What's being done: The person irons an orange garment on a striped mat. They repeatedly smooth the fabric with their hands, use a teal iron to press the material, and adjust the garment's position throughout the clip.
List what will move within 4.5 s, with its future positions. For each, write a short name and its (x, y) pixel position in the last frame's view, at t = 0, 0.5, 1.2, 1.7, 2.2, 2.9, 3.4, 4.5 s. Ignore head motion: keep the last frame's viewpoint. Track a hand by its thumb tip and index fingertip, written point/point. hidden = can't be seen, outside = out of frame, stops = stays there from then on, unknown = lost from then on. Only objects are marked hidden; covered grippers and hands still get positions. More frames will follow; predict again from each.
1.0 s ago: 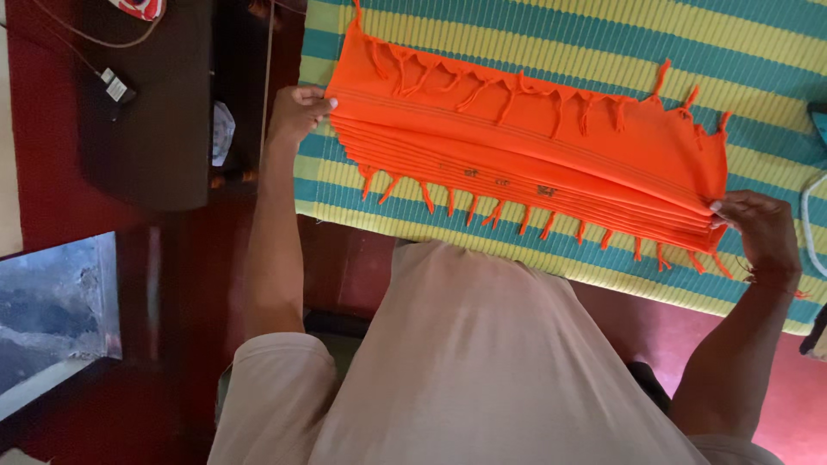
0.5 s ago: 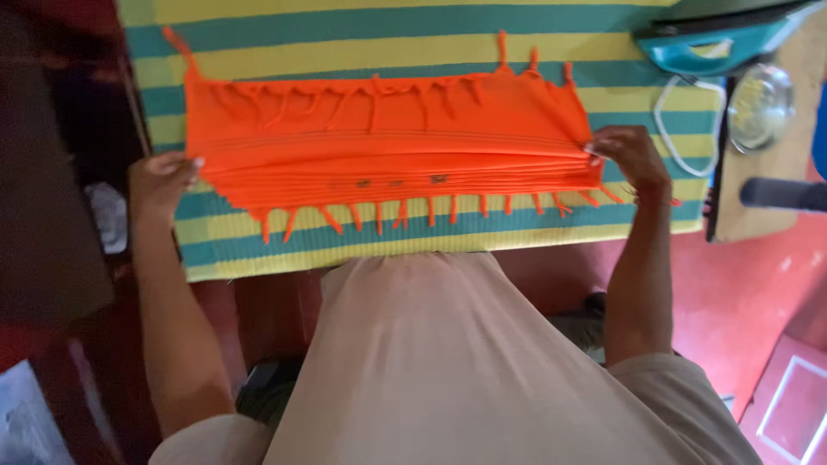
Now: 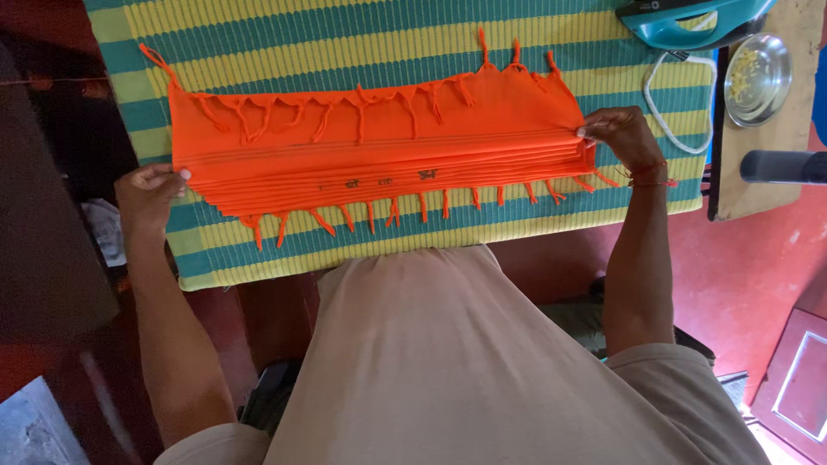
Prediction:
left hand: (189, 170)/(180, 170) (183, 174)/(154, 164) (349, 171)/(351, 161) (351, 176)/(353, 161) (324, 176)/(329, 164) (288, 181)/(288, 168) (250, 180)/(235, 174) (412, 202)/(401, 161)
right hand: (580, 132)/(579, 127) (580, 131)/(599, 124) (436, 158)/(436, 154) (447, 164)/(447, 159) (464, 159)/(463, 155) (484, 164)/(486, 152) (525, 155)/(533, 146) (439, 73)/(427, 62)

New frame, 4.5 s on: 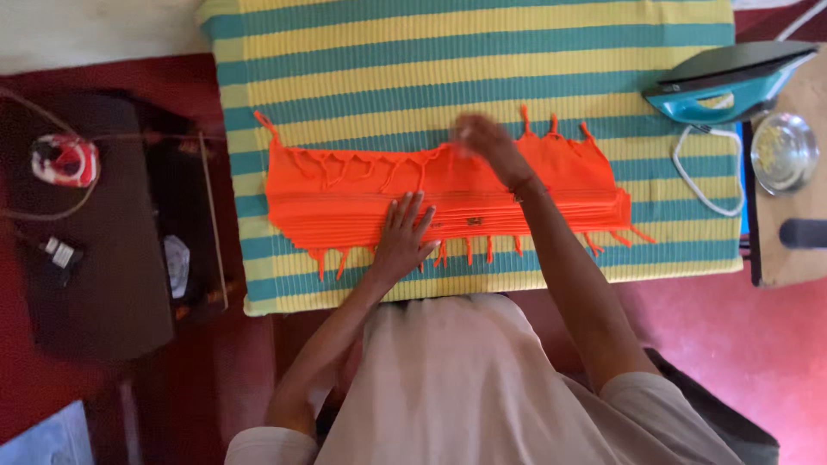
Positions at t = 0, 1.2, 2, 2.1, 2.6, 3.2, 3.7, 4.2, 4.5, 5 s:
left hand: (438, 243)/(431, 206) (428, 235)/(404, 197) (425, 243)/(404, 204) (425, 241)/(403, 201) (426, 245)/(405, 208) (439, 227)/(420, 202) (563, 235)/(562, 192) (567, 234)/(561, 189) (594, 232)/(596, 186) (599, 232)/(602, 191)
right hand: (470, 132)/(460, 123) (361, 168)/(357, 171) (371, 130)/(368, 132) (395, 145)/(391, 149) (562, 102)/(557, 100) (606, 145)/(599, 143) (627, 207)/(635, 183) (628, 219)/(648, 187) (641, 201)/(645, 189) (637, 199)/(644, 188)

